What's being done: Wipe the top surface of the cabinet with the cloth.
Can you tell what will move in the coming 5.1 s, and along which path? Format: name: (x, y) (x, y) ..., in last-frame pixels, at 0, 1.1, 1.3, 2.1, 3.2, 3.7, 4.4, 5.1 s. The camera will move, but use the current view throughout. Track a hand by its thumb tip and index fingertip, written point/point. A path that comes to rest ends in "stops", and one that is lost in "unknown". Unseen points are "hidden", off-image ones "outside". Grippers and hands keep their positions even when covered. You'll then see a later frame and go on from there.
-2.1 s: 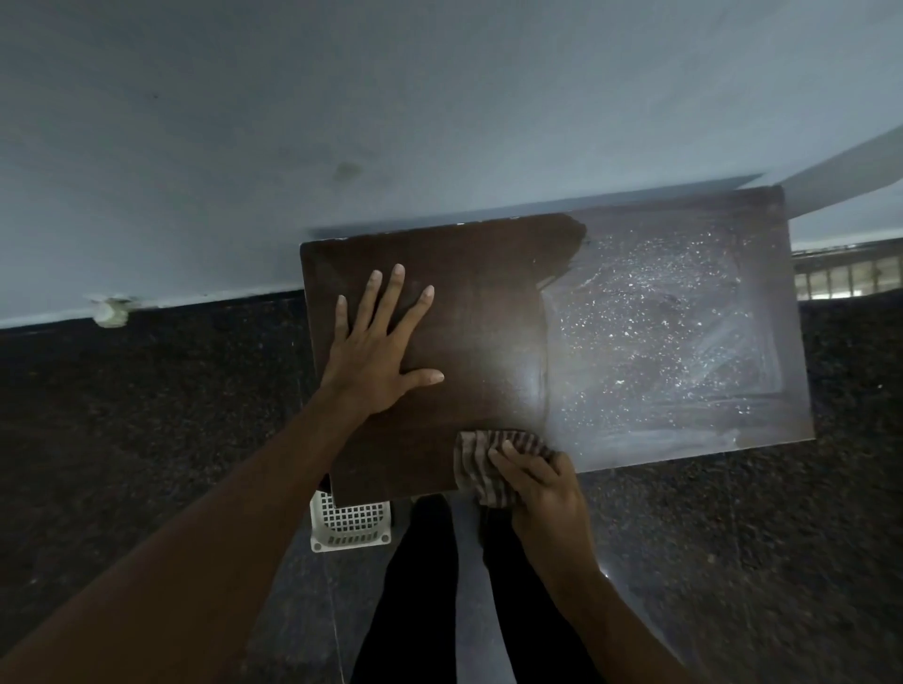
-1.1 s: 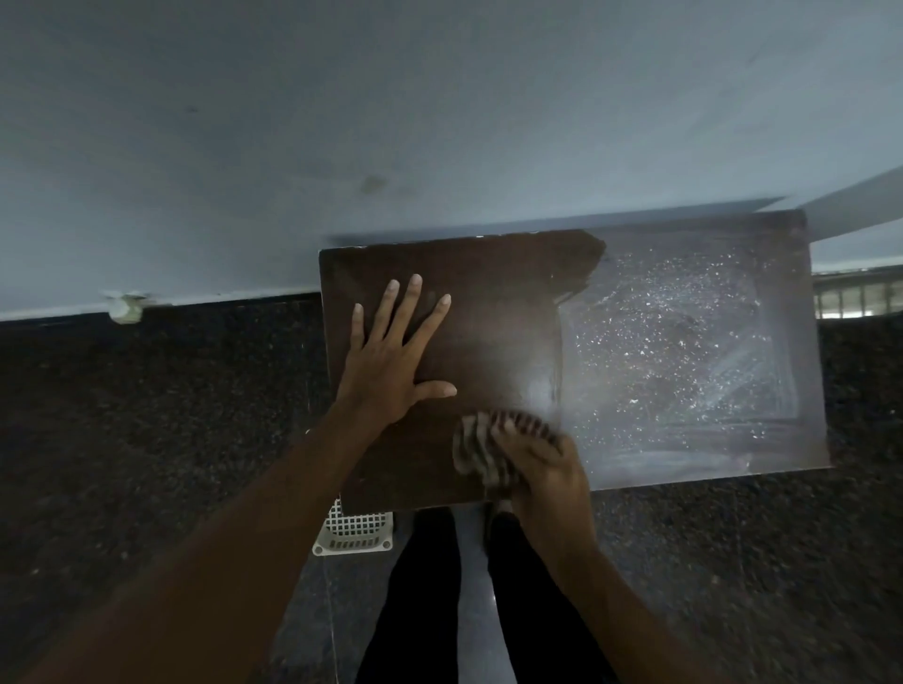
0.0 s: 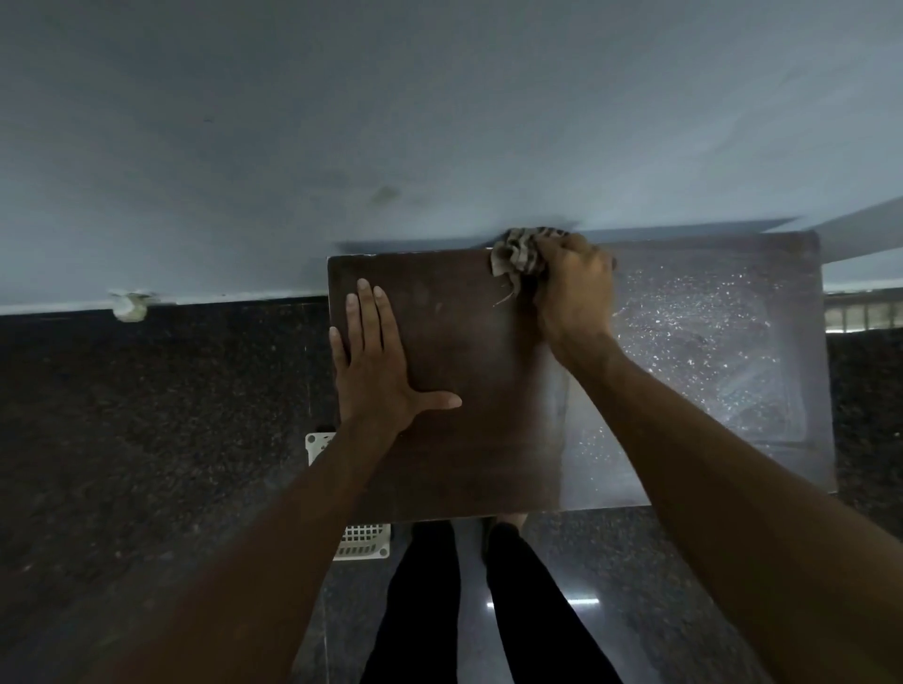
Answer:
striped cleaning cloth: (525, 255) (414, 296) (407, 398) (381, 502) (523, 345) (524, 454) (529, 285) (536, 329)
left hand: (467, 399)/(372, 293) (356, 312)/(373, 267) (377, 315)/(386, 267) (392, 337)/(391, 267) (430, 345)/(397, 270) (446, 375)/(398, 271) stops
right hand: (556, 268)/(541, 236) (434, 329)/(420, 289) (438, 435)/(410, 390) (406, 522)/(379, 502) (550, 377)/(531, 331) (540, 505)/(531, 451) (558, 312)/(542, 277) (557, 364)/(547, 317)

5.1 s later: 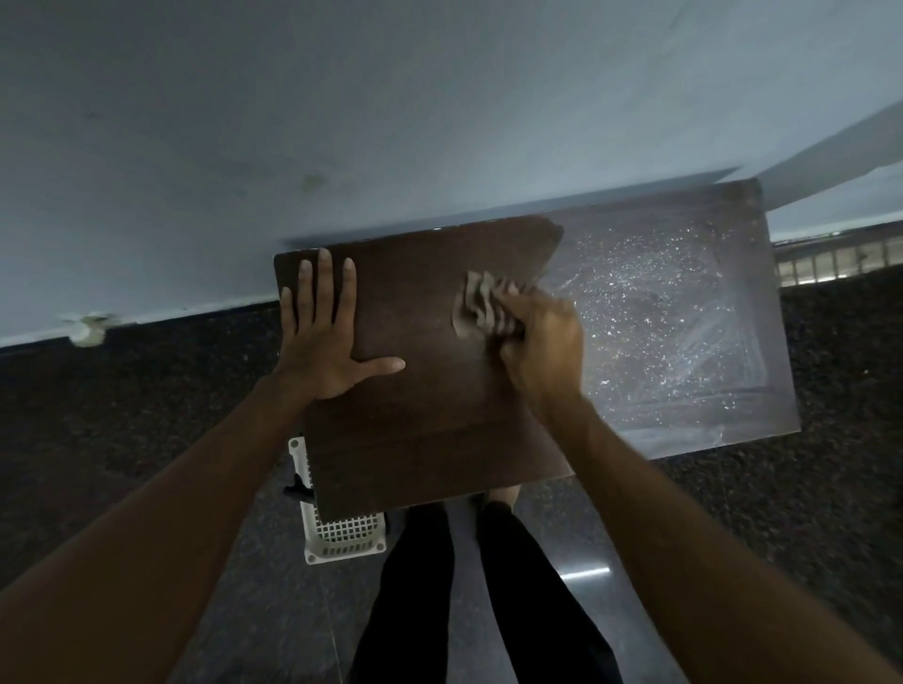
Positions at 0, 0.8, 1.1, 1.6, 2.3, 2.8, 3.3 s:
striped cleaning cloth: (491, 305) (512, 393) (448, 248) (580, 218) (551, 258) (545, 278) (557, 306)
left hand: (409, 364)/(347, 262) (411, 365)/(347, 259) (411, 365)/(346, 260) (412, 367)/(348, 259) (413, 365)/(348, 260) (421, 356)/(369, 278) (451, 401)/(419, 284)
right hand: (515, 337)/(500, 292) (539, 435)/(521, 384) (463, 272)/(454, 237) (609, 245)/(596, 205) (567, 288)/(560, 246) (549, 297)/(553, 262) (564, 322)/(560, 289)

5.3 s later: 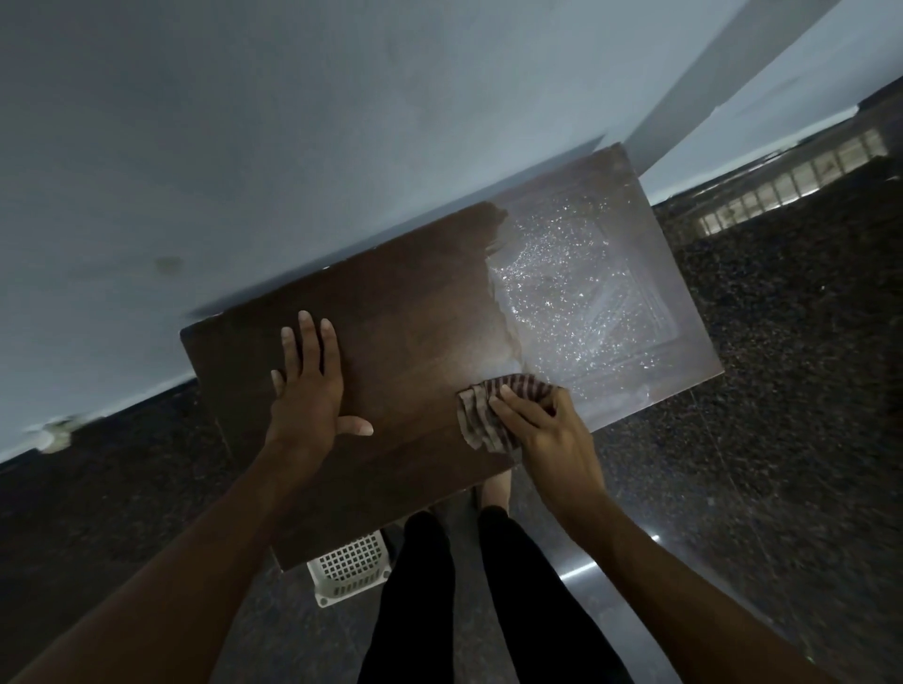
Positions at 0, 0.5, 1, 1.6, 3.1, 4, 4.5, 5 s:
striped cleaning cloth: (498, 410) (506, 423) (518, 409) (518, 342) (504, 339) (483, 305) (449, 285) (466, 235)
left hand: (376, 431)/(322, 326) (375, 433)/(322, 327) (377, 432)/(322, 326) (378, 430)/(324, 327) (378, 428)/(319, 323) (392, 400)/(340, 294) stops
right hand: (514, 450)/(498, 413) (550, 430)/(521, 401) (540, 431)/(519, 394) (520, 385)/(521, 333) (525, 367)/(511, 333) (507, 340)/(492, 294) (475, 321)/(460, 281) (480, 255)/(469, 217)

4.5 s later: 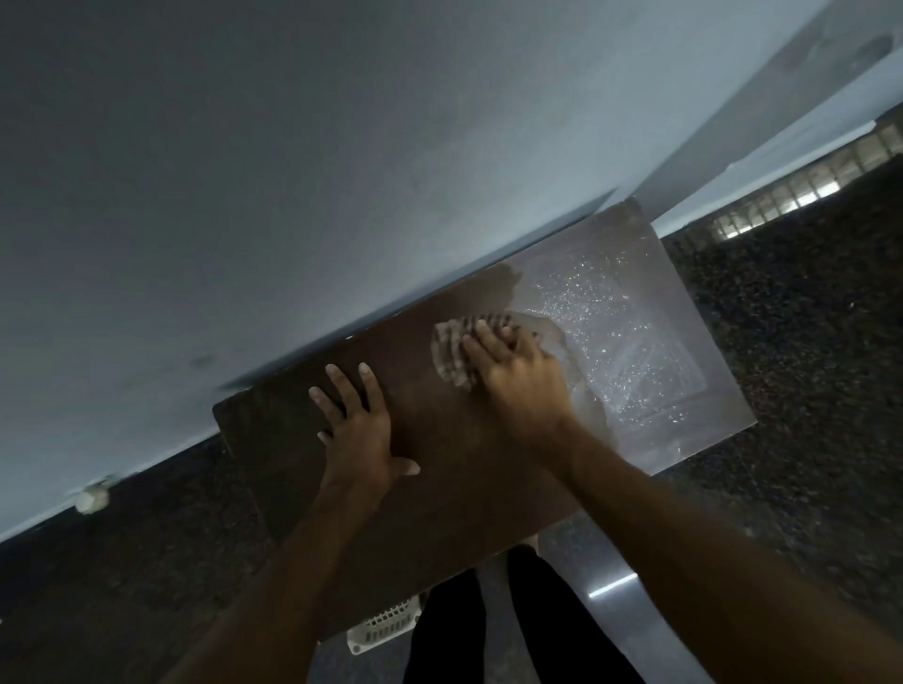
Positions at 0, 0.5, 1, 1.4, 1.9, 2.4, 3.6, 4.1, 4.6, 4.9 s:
striped cleaning cloth: (470, 348) (485, 303) (604, 234) (433, 353) (540, 243) (587, 227) (569, 265) (615, 276) (543, 370) (643, 281)
right hand: (498, 383)/(481, 344) (500, 323)/(487, 284) (637, 247)/(622, 234) (446, 383)/(421, 337) (558, 259)/(538, 233) (621, 249)/(593, 213) (587, 289)/(571, 263) (635, 306)/(622, 268) (556, 402)/(540, 370) (670, 306)/(654, 270)

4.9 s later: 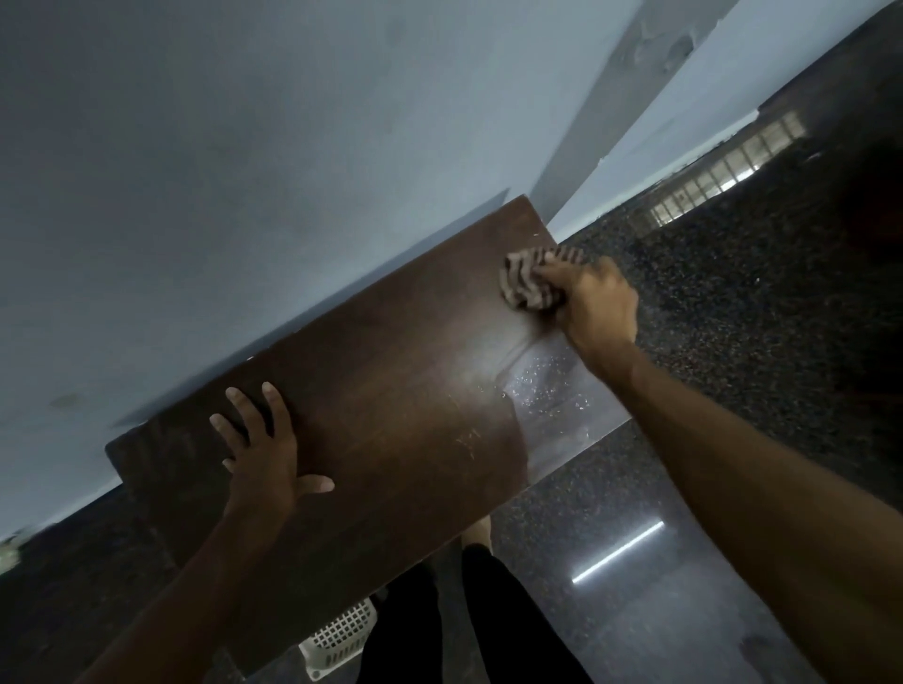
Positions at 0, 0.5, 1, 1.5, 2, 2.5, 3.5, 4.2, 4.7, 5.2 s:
striped cleaning cloth: (536, 276) (445, 393) (563, 261) (449, 429) (543, 371) (601, 350) (575, 375) (622, 375) (512, 472) (622, 349)
right hand: (563, 298)/(545, 265) (465, 438)/(444, 400) (590, 294)/(574, 257) (474, 464)/(452, 433) (554, 412)/(543, 369) (627, 387)/(610, 343) (588, 414)/(576, 374) (633, 408)/(625, 371) (520, 498)/(511, 469) (645, 393)/(636, 346)

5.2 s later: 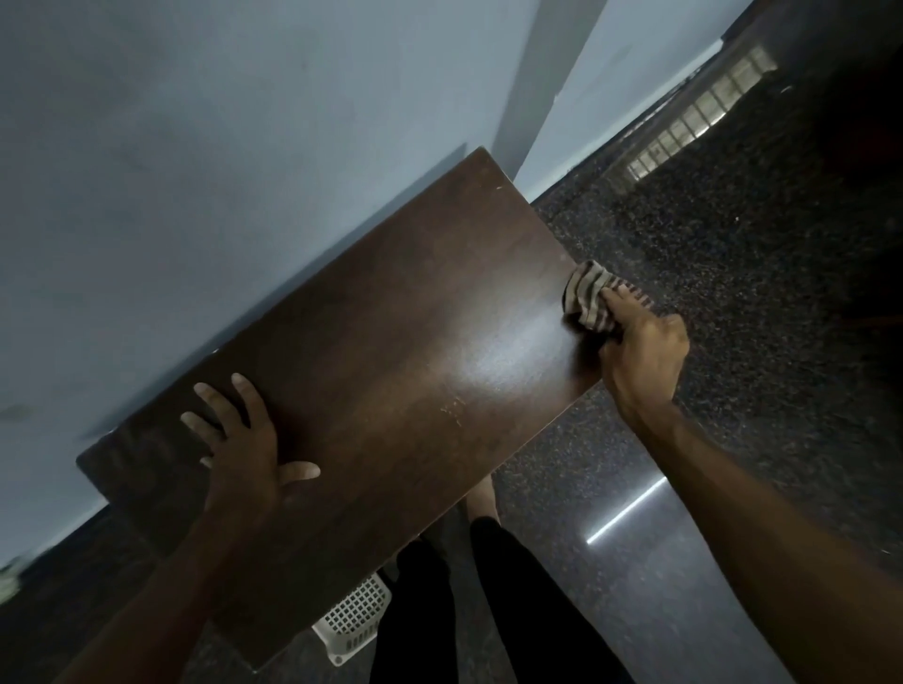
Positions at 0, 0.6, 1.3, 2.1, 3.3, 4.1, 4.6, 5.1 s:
striped cleaning cloth: (600, 296) (504, 198) (637, 344) (493, 244) (154, 546) (179, 601) (440, 416) (277, 538)
left hand: (324, 470)/(245, 379) (323, 470)/(243, 378) (326, 467)/(244, 379) (320, 465)/(236, 378) (159, 626)/(109, 603) (109, 558)/(89, 516) (292, 554)/(216, 461) (280, 614)/(214, 472)
right hand: (627, 339)/(614, 292) (529, 231)/(514, 193) (650, 365)/(651, 335) (518, 293)/(499, 248) (210, 569)/(150, 550) (193, 633)/(158, 619) (459, 451)/(424, 409) (286, 573)/(278, 545)

